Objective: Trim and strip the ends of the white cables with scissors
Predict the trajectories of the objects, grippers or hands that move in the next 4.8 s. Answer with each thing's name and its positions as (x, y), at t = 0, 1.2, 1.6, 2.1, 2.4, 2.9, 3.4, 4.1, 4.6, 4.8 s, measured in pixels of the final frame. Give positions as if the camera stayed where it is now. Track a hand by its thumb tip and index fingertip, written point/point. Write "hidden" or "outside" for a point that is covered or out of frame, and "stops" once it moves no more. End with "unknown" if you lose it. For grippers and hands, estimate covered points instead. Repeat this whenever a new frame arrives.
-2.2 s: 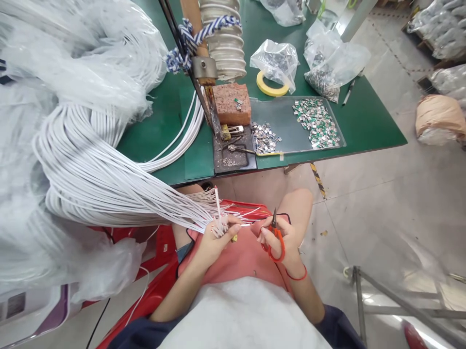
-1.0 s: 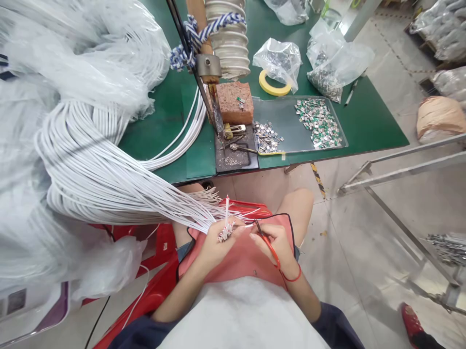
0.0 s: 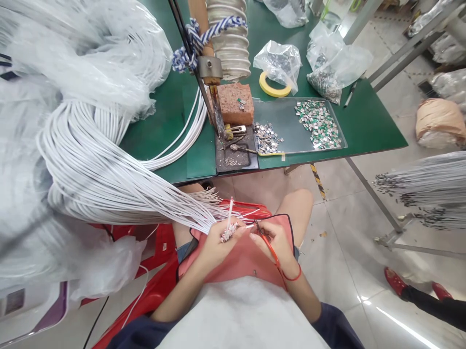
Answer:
red-handled scissors: (265, 240) (269, 239) (295, 225) (267, 244) (262, 252) (265, 255) (266, 256) (261, 264) (258, 264) (257, 254)
bunch of white cables: (170, 199) (172, 199) (159, 197) (170, 199) stops
left hand: (243, 228)/(245, 232) (248, 229)/(251, 238) (216, 220)/(222, 228) (250, 237)/(248, 241) (247, 241)/(249, 241) (248, 246)/(250, 247) (243, 251)/(248, 252) (243, 257)/(246, 257) (237, 261)/(243, 258) (243, 256)/(247, 252)
right hand: (251, 235)/(253, 238) (258, 230)/(257, 235) (289, 211)/(289, 218) (254, 235)/(252, 233) (246, 242)/(246, 246) (249, 245)/(248, 250) (249, 248)/(247, 251) (247, 251)/(253, 262) (241, 252)/(245, 261) (245, 246)/(246, 252)

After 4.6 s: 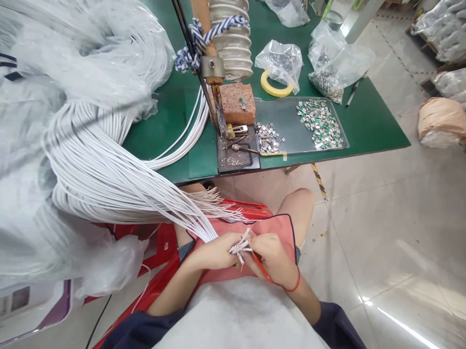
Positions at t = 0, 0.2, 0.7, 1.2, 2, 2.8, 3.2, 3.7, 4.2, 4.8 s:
red-handled scissors: (259, 264) (258, 254) (265, 258) (269, 246) (269, 246) (271, 244) (271, 244) (265, 247) (264, 248) (261, 245)
left hand: (239, 260)/(245, 258) (245, 255)/(248, 251) (246, 255)/(252, 255) (253, 246)/(251, 248) (250, 239)/(246, 246) (246, 232)/(245, 238) (245, 227)/(245, 231) stops
right hand: (243, 252)/(246, 261) (247, 246)/(247, 252) (250, 247)/(245, 247) (256, 240)/(253, 242) (256, 239)/(254, 241) (257, 239)/(255, 234) (254, 240)/(255, 241) (250, 241)/(250, 247) stops

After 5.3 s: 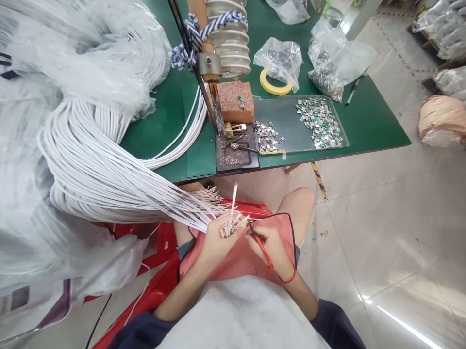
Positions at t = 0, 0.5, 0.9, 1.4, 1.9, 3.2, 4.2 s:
red-handled scissors: (260, 242) (261, 241) (275, 229) (276, 224) (273, 225) (238, 210) (231, 212)
left hand: (244, 223)/(243, 229) (245, 220)/(246, 225) (234, 214)/(240, 221) (235, 217)/(236, 226) (242, 224)/(242, 233) (234, 220)/(227, 229) (227, 222)/(220, 233)
right hand: (246, 237)/(251, 247) (244, 234)/(252, 244) (261, 219)/(266, 230) (263, 213)/(270, 227) (266, 213)/(273, 228) (263, 218)/(261, 216) (244, 218)/(241, 218)

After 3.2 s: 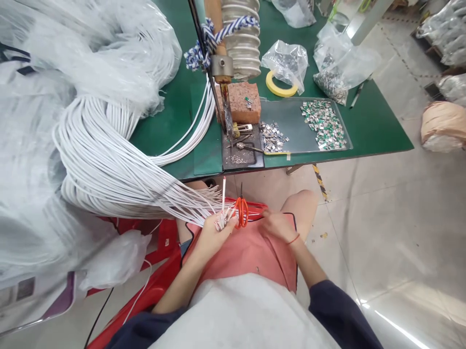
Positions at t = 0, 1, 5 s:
right hand: (265, 218)/(263, 216) (246, 217)/(243, 217) (290, 198)/(287, 193)

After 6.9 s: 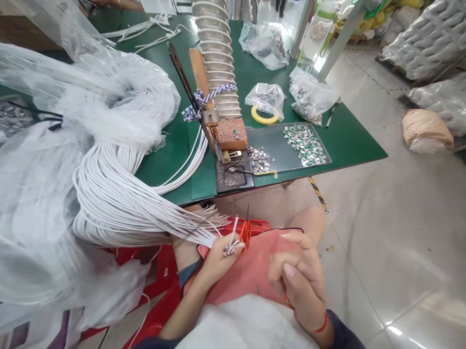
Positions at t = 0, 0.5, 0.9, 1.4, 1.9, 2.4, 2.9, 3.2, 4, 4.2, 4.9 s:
red-handled scissors: (246, 231) (245, 229) (246, 229) (245, 229) (245, 230) (245, 229) (240, 228) (241, 229) (245, 226) (246, 227) (265, 230)
left hand: (243, 242)/(237, 253) (243, 242)/(238, 252) (242, 242)/(236, 254) (242, 242)/(237, 253) (241, 242)/(237, 253) (242, 243)/(237, 252) (236, 238)/(234, 249) (237, 239)/(233, 250) (240, 237)/(237, 249) (242, 238)/(237, 249) (244, 243)/(247, 245)
right hand: (288, 263)/(285, 238) (283, 255)/(273, 239) (281, 256)/(269, 241) (280, 255)/(269, 239) (281, 259)/(272, 238) (279, 253)/(269, 226) (266, 251)/(269, 250) (271, 249)/(267, 250) (270, 247)/(263, 241) (270, 245)/(264, 236) (260, 228)/(258, 217)

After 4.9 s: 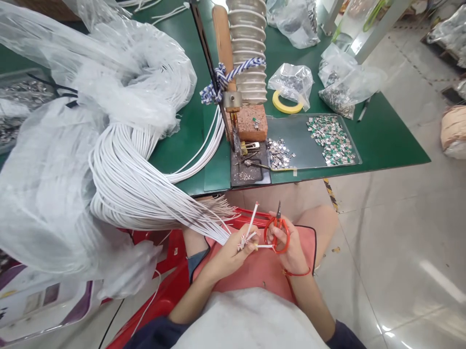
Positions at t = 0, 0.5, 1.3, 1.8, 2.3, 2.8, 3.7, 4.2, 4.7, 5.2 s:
red-handled scissors: (278, 230) (292, 248) (283, 252) (282, 249) (283, 247) (282, 246) (286, 239) (306, 235) (287, 244) (323, 228)
left hand: (256, 242)/(258, 243) (252, 233)/(251, 244) (253, 236)/(251, 248) (255, 238)/(253, 248) (256, 242)/(253, 253) (257, 242)/(253, 253) (255, 237)/(253, 247) (250, 225)/(257, 230) (238, 221)/(244, 228) (223, 241)/(229, 250)
right hand: (273, 227)/(271, 215) (306, 240)/(280, 233) (282, 248)/(269, 239) (280, 244)/(270, 239) (277, 242)/(271, 237) (276, 243)/(273, 240) (282, 228)/(278, 232) (299, 223)/(295, 222) (271, 244)/(273, 232) (310, 221)/(313, 216)

